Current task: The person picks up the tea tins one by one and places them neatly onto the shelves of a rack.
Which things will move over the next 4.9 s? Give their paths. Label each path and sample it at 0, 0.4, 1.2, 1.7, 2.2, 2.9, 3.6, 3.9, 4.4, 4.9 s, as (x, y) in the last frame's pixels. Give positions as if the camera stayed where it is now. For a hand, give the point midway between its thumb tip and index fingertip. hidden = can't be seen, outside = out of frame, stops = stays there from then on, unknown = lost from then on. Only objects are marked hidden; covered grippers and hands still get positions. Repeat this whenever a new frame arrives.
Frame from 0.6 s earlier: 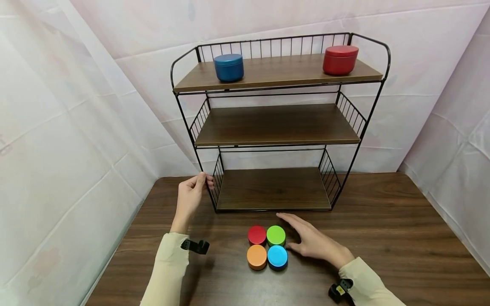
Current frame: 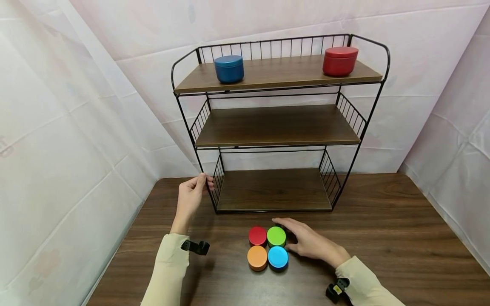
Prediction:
green tea tin: (276, 236) (276, 236) (277, 236) (279, 233) (283, 222) (290, 206) (300, 190) (307, 180) (313, 164) (317, 150)
right hand: (272, 234) (271, 235) (271, 235) (273, 233) (276, 223) (284, 208) (294, 191) (302, 182) (309, 166) (312, 153)

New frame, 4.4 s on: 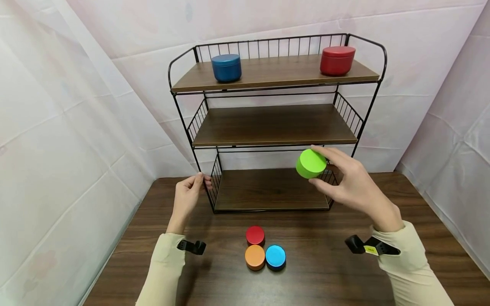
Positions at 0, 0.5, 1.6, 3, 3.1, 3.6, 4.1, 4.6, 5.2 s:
green tea tin: (311, 163) (315, 150) (324, 133) (326, 126) stops
right hand: (307, 166) (309, 152) (320, 133) (322, 126) (323, 126) (324, 126) (323, 129) (323, 138) (318, 159)

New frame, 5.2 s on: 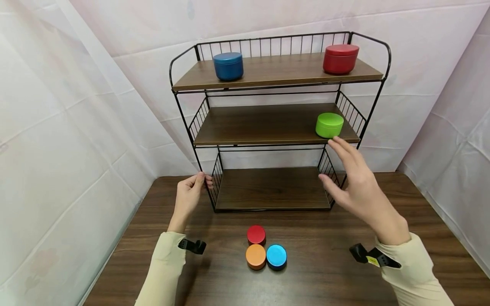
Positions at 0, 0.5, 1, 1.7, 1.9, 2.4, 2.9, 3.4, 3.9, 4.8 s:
right hand: (320, 159) (297, 192) (287, 223) (285, 234) (283, 231) (272, 224) (257, 224) (250, 226) (249, 232) (247, 231)

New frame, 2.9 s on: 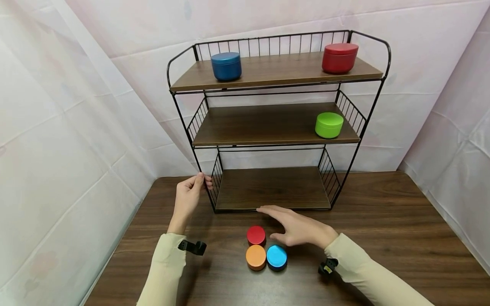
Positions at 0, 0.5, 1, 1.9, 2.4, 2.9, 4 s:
small red tea tin: (256, 236) (256, 236) (256, 235) (255, 232) (258, 227) (255, 227) (244, 236)
right hand: (257, 224) (250, 227) (249, 232) (247, 232) (250, 229) (251, 227) (243, 229)

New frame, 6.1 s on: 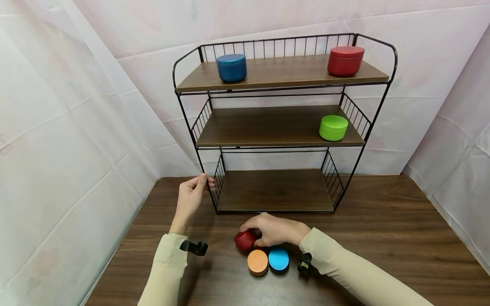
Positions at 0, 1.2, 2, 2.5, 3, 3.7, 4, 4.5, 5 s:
small red tea tin: (245, 241) (249, 217) (244, 191) (237, 171) (232, 149) (235, 133) (232, 132) stops
right hand: (240, 239) (246, 219) (241, 193) (235, 173) (231, 149) (232, 134) (230, 136) (229, 132) (228, 131)

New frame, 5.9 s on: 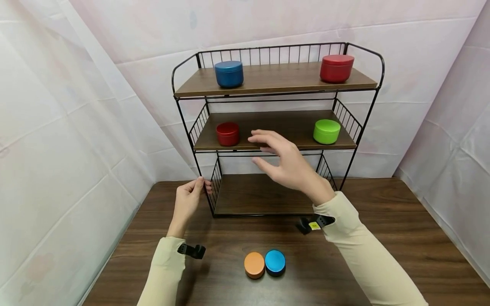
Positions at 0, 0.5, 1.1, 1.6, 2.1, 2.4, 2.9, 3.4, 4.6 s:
right hand: (244, 150) (260, 190) (278, 229) (280, 251) (272, 262) (270, 264) (268, 267) (267, 268) (270, 261)

